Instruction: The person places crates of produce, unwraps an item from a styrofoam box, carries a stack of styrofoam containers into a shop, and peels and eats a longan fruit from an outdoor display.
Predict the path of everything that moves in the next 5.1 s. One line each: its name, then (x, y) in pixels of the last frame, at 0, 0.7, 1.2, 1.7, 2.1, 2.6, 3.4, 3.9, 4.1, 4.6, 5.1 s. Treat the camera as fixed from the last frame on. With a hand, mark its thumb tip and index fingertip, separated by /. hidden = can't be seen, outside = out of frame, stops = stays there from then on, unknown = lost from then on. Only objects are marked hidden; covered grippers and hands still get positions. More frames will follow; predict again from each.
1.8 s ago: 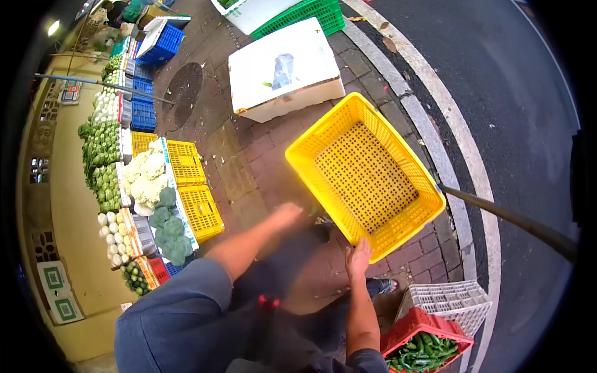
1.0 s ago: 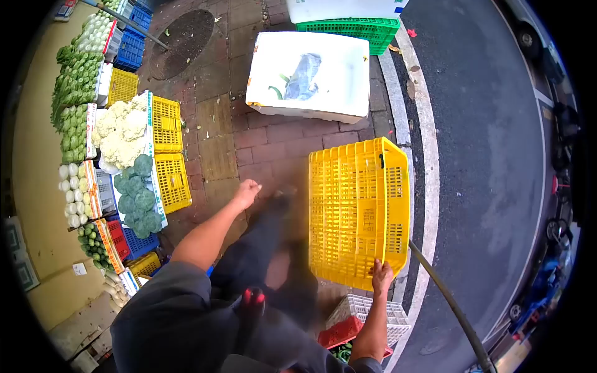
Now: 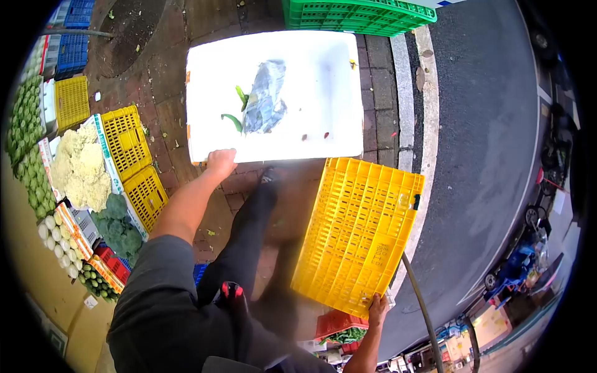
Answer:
yellow plastic crate: (357, 235) (365, 202) (417, 110) (369, 81) stops
white styrofoam box: (274, 97) (214, 172) (231, 166) stops
grey plastic and paper wrapping: (265, 97) (214, 174) (215, 158) stops
left hand: (235, 163)/(232, 157) (232, 234)/(223, 228) (383, 139)/(381, 102) (323, 217)/(317, 198) (245, 256)/(242, 256) (234, 225)/(232, 214) (235, 245)/(233, 237) (367, 303)/(364, 292) (378, 320)/(378, 310) (376, 331)/(376, 325) (363, 327)/(364, 322)
right hand: (377, 294)/(374, 292) (394, 278)/(387, 278) (409, 209)/(402, 201) (342, 280)/(343, 277) (348, 309)/(346, 305) (362, 315)/(358, 311) (368, 319)/(366, 312) (325, 339)/(323, 337) (316, 341)/(314, 338) (325, 340)/(323, 335) (335, 337)/(331, 337)

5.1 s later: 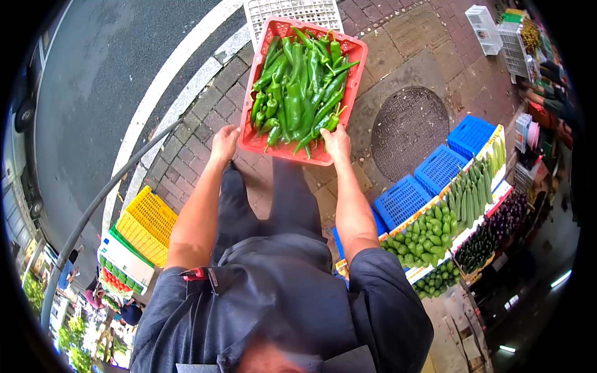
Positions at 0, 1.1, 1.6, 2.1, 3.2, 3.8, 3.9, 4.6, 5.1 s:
red basket of green chili peppers: (302, 91) (261, 122) (190, 211) (139, 254) (129, 260) (132, 252) (130, 252) stops
left hand: (237, 130)/(235, 128) (204, 126)/(210, 131) (162, 232)/(172, 234) (137, 274)/(146, 273) (129, 275)/(132, 275) (146, 279)/(151, 274) (144, 279)/(147, 274) (142, 281)/(149, 281) (169, 273)/(170, 270)
right hand: (325, 130)/(334, 131) (307, 115)/(312, 112) (209, 188)/(210, 184) (130, 237)/(132, 236) (129, 244)/(132, 245) (129, 234)/(132, 235) (127, 234)/(131, 235) (117, 257)/(120, 255) (118, 254)/(119, 250)

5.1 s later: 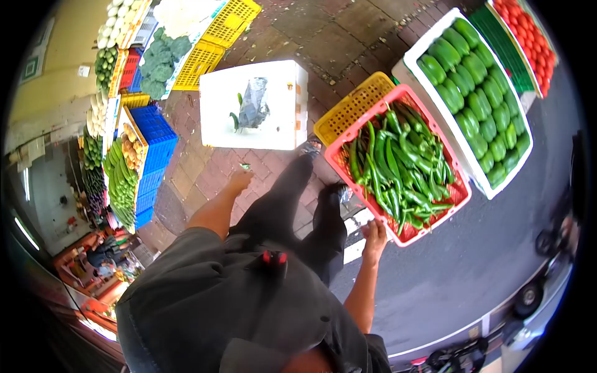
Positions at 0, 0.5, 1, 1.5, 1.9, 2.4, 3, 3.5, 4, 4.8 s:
left hand: (254, 174)/(252, 178) (272, 147)/(271, 148) (229, 193)/(229, 192) (201, 179)/(207, 180) (181, 159)/(185, 162) (189, 167)/(195, 169) (209, 142)/(214, 143) (229, 151)/(231, 151) (229, 146)/(232, 146) (230, 142)/(235, 143)
right hand: (373, 223)/(374, 219) (326, 208)/(328, 207) (322, 181)/(326, 179) (306, 161)/(314, 163) (271, 168)/(279, 167) (285, 124)/(292, 124) (243, 114)/(260, 108) (246, 109)/(261, 108) (245, 109)/(259, 107) (254, 98)/(261, 95)

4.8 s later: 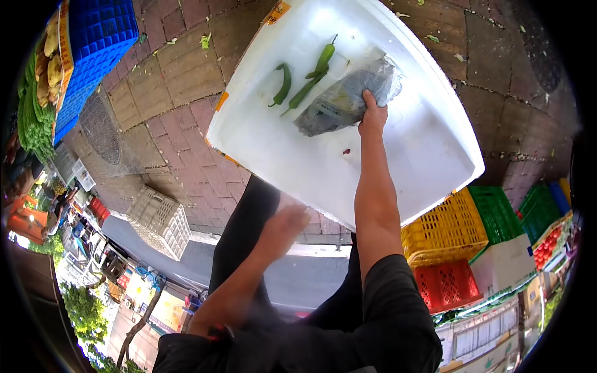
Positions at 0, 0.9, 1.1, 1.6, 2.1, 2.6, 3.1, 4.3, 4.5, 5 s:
grey plastic and paper wrapping: (347, 97) outside hidden hidden hidden hidden hidden hidden hidden hidden
left hand: (304, 219)/(305, 212) outside unknown
right hand: (366, 93)/(373, 88) outside unknown

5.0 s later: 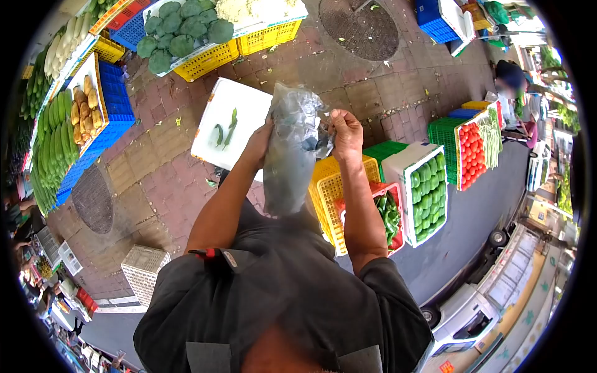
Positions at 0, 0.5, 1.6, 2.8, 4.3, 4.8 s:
grey plastic and paper wrapping: (292, 149) (289, 149) (284, 151) (270, 145) (267, 157) (254, 164)
left hand: (269, 118)/(285, 124) (265, 118)/(283, 124) (277, 133)/(279, 127) (252, 127)/(263, 123) (252, 136)/(266, 135) (250, 137)/(264, 138)
right hand: (336, 112)/(331, 116) (305, 147)/(316, 127) (302, 134)/(311, 131) (282, 114)/(290, 92) (296, 107)/(292, 104) (275, 108)/(271, 103)

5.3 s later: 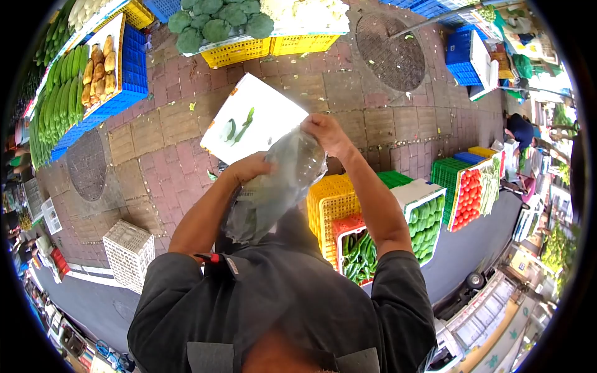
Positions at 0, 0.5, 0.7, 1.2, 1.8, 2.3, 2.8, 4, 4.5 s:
grey plastic and paper wrapping: (275, 185) (279, 186) (277, 183) (272, 191) (280, 155) (277, 155) (266, 167) (260, 178) (241, 160)
clear plastic water bottle: hidden (303, 144) (298, 147) (309, 159) (309, 161) (315, 162) (325, 162) (273, 143) (273, 143)
left hand: (276, 170)/(285, 164) (280, 159)/(287, 148) (281, 160)/(288, 149) (290, 178)/(295, 161) (283, 145)/(280, 140) (287, 151)/(282, 129) (276, 176)/(274, 150) (253, 161)/(255, 161) (240, 160)/(238, 157)
right hand: (303, 128)/(299, 128) (299, 144)/(292, 134) (308, 146)/(302, 139) (305, 159)/(312, 143) (311, 163)/(320, 141) (322, 163)/(338, 145) (348, 159)/(361, 146) (272, 170)/(268, 170) (256, 157)/(259, 155)

